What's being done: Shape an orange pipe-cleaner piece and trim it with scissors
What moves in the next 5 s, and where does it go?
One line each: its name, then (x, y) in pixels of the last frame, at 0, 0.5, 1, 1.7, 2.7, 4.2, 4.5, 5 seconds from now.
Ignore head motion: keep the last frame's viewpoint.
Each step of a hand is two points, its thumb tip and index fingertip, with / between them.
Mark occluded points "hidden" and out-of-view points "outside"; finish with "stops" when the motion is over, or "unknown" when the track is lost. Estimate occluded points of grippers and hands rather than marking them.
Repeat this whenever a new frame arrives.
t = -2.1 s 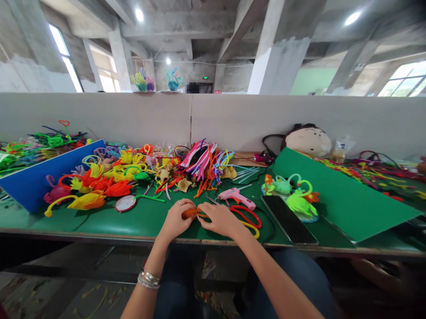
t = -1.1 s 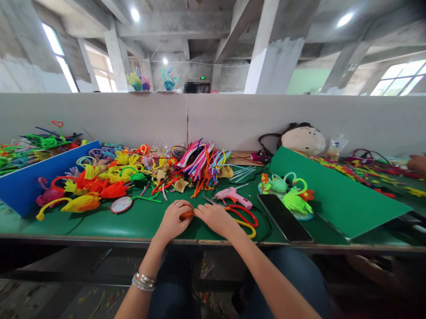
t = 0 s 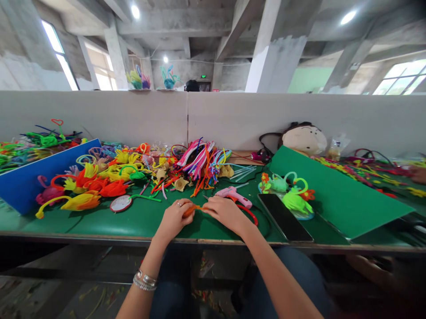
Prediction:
orange pipe-cleaner bud: (190, 212) (190, 214) (190, 216) (184, 211) (185, 210) (180, 216) stops
left hand: (192, 213)/(196, 206) (194, 216)/(199, 211) (195, 218)/(200, 213) (191, 215)/(191, 208) (190, 211)/(193, 204) (188, 215)/(190, 212) (185, 224)/(188, 216) (189, 219)/(192, 207)
right hand: (205, 210)/(204, 211) (206, 209)/(202, 210) (201, 204)/(200, 206) (198, 207)/(199, 213) (197, 212)/(195, 210) (201, 215)/(196, 217) (196, 223)/(192, 216) (198, 218)/(192, 218)

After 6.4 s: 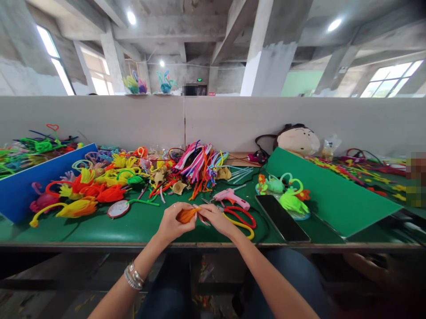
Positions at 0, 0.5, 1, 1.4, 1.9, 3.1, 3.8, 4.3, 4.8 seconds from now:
orange pipe-cleaner bud: (186, 215) (185, 210) (184, 219) (188, 227) (186, 221) (186, 223) (185, 230) (184, 228) (183, 222)
left hand: (193, 217)/(192, 209) (193, 210)/(193, 208) (194, 214)/(195, 214) (196, 225)/(198, 223) (193, 217)/(193, 216) (193, 219)/(195, 217) (194, 226)/(196, 224) (192, 223)/(191, 224) (191, 223)/(194, 215)
right hand: (197, 207)/(204, 220) (199, 208)/(200, 219) (203, 213)/(197, 213) (201, 214)/(200, 216) (197, 213)/(202, 222) (199, 212)/(200, 220) (193, 214)/(199, 227) (196, 219)/(204, 230) (197, 222)/(204, 233)

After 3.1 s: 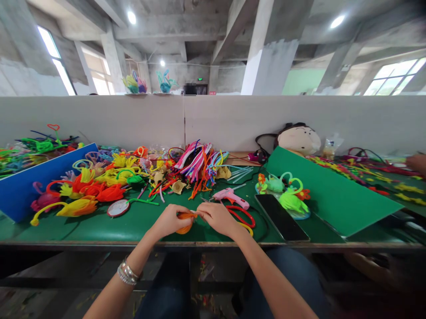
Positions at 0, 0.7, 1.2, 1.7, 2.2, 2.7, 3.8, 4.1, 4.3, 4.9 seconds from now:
right hand: (198, 212)/(199, 219) (192, 213)/(199, 226) (195, 219)/(203, 229) (196, 222)/(203, 232) (193, 214)/(200, 228) (194, 217)/(194, 221) (194, 213)/(201, 226) (193, 215)/(203, 226) (193, 215)/(202, 227) (198, 214)/(197, 220)

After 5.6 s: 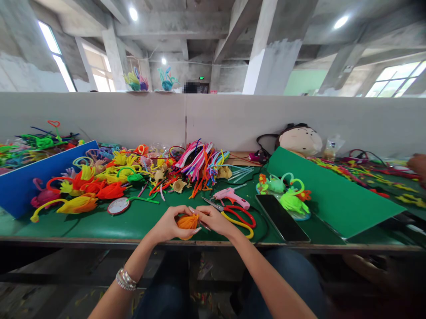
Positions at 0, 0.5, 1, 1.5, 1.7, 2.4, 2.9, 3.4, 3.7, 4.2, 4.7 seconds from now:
orange pipe-cleaner bud: (187, 224) (186, 221) (185, 216) stops
left hand: (197, 231)/(192, 219) (194, 223)/(191, 210) (192, 212)/(191, 206) (190, 210)/(191, 207) (191, 211)/(192, 206) (193, 216)/(195, 213) stops
right hand: (193, 211)/(200, 222) (196, 216)/(202, 224) (194, 209)/(197, 223) (195, 209)/(200, 222) (196, 206)/(200, 215) (200, 204)/(201, 208) (198, 210)/(198, 211) (202, 206)/(202, 207) (199, 208)/(197, 207) (199, 210)/(198, 212) (198, 208)/(200, 210)

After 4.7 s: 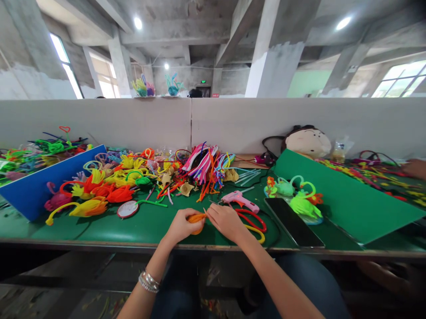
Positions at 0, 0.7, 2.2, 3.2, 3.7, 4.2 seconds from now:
left hand: (204, 220)/(204, 218) (203, 218)/(203, 215) (208, 229)/(202, 204) (204, 225)/(202, 205) (203, 221)/(202, 214) (202, 222)/(204, 215)

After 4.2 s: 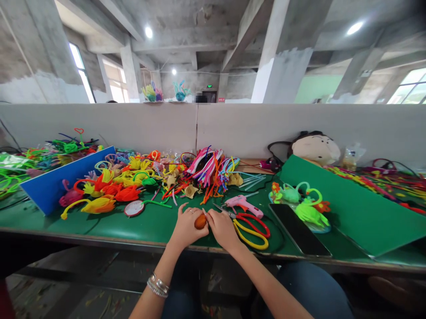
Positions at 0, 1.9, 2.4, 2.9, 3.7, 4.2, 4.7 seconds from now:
orange pipe-cleaner bud: (200, 222) (194, 222) (194, 222) (194, 222) (194, 214) (196, 208) (194, 208)
right hand: (208, 213)/(209, 222) (207, 216)/(207, 221) (206, 216)/(207, 221) (207, 216)/(206, 219) (206, 209)/(207, 208) (208, 198)/(210, 201) (212, 197)/(213, 201)

